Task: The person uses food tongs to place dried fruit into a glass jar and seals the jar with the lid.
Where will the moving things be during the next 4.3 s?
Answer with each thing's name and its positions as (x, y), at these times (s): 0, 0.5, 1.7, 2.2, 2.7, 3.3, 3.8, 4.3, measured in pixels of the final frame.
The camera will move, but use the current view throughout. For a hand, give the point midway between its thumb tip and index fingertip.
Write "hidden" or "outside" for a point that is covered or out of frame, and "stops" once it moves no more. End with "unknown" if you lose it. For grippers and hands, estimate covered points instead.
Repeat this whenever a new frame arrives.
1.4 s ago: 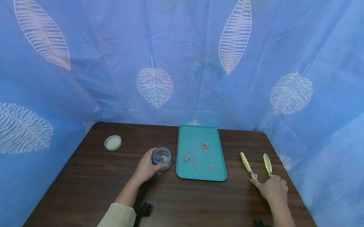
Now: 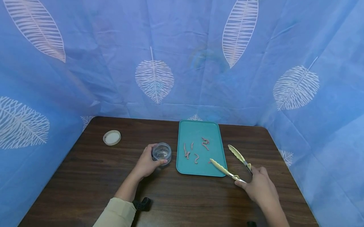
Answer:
yellow food tongs: (234, 166) (225, 170) (214, 165) (200, 158) (186, 156) (180, 158) (187, 155) (201, 150)
short dried fruit piece: (211, 162) (211, 162) (200, 154) (184, 147) (171, 147) (162, 155) stops
right hand: (248, 174) (239, 177) (228, 172) (214, 165) (200, 163) (194, 164) (201, 162) (214, 158)

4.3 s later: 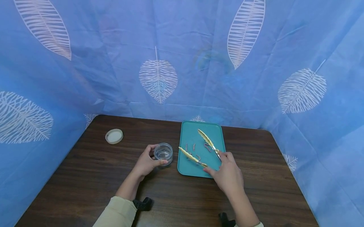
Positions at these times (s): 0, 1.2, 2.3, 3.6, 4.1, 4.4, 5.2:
yellow food tongs: (203, 151) (222, 154) (224, 154) (219, 154) stops
right hand: (216, 160) (233, 162) stops

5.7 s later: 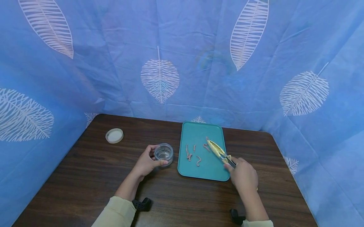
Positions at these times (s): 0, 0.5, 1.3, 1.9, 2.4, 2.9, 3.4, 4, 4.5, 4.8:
yellow food tongs: (220, 153) (208, 154) (185, 160) (192, 153) (205, 152) (211, 158) (212, 168) stops
dried fruit strip: (207, 139) (192, 137) (167, 146) hidden hidden hidden hidden hidden hidden hidden
right hand: (233, 162) (220, 161) (198, 166) (205, 162) (220, 161) (226, 169) (227, 177) stops

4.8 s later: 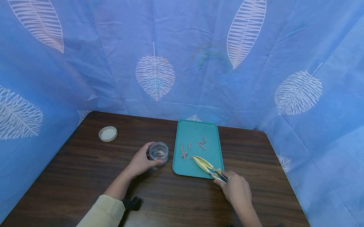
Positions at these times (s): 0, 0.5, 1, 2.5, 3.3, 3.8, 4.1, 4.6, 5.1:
yellow food tongs: (209, 168) (210, 166) (205, 163) (178, 158) (175, 158) (175, 157) (184, 155) (200, 152) (210, 156)
curved dried fruit strip: (192, 158) (192, 155) (187, 152) (160, 149) hidden hidden hidden hidden hidden
right hand: (223, 177) (223, 175) (217, 171) (191, 165) (189, 167) (189, 166) (197, 164) (213, 161) (222, 164)

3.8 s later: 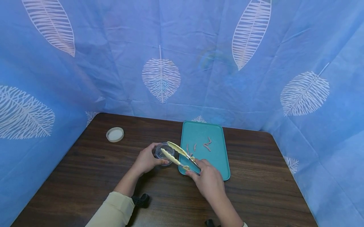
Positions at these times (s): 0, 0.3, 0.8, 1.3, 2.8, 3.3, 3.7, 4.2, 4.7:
yellow food tongs: (181, 158) (190, 155) (205, 153) (216, 156) (220, 160) (220, 160) (214, 161) (206, 160) (195, 161)
bent dried fruit strip: (207, 147) (207, 147) (207, 147) (207, 147) (205, 146) (204, 146) (196, 146) (187, 145) (174, 148)
right hand: (195, 167) (202, 164) (218, 162) (228, 164) (233, 169) (233, 168) (226, 169) (218, 168) (208, 169)

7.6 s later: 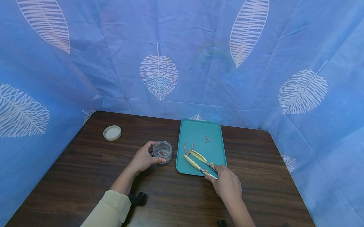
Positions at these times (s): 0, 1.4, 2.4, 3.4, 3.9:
yellow food tongs: (201, 164) (202, 162) (188, 156) (184, 156) (192, 153)
folded dried fruit piece: (188, 153) (189, 150) (172, 145) hidden hidden
right hand: (215, 171) (216, 169) (201, 164) (196, 163) (205, 163)

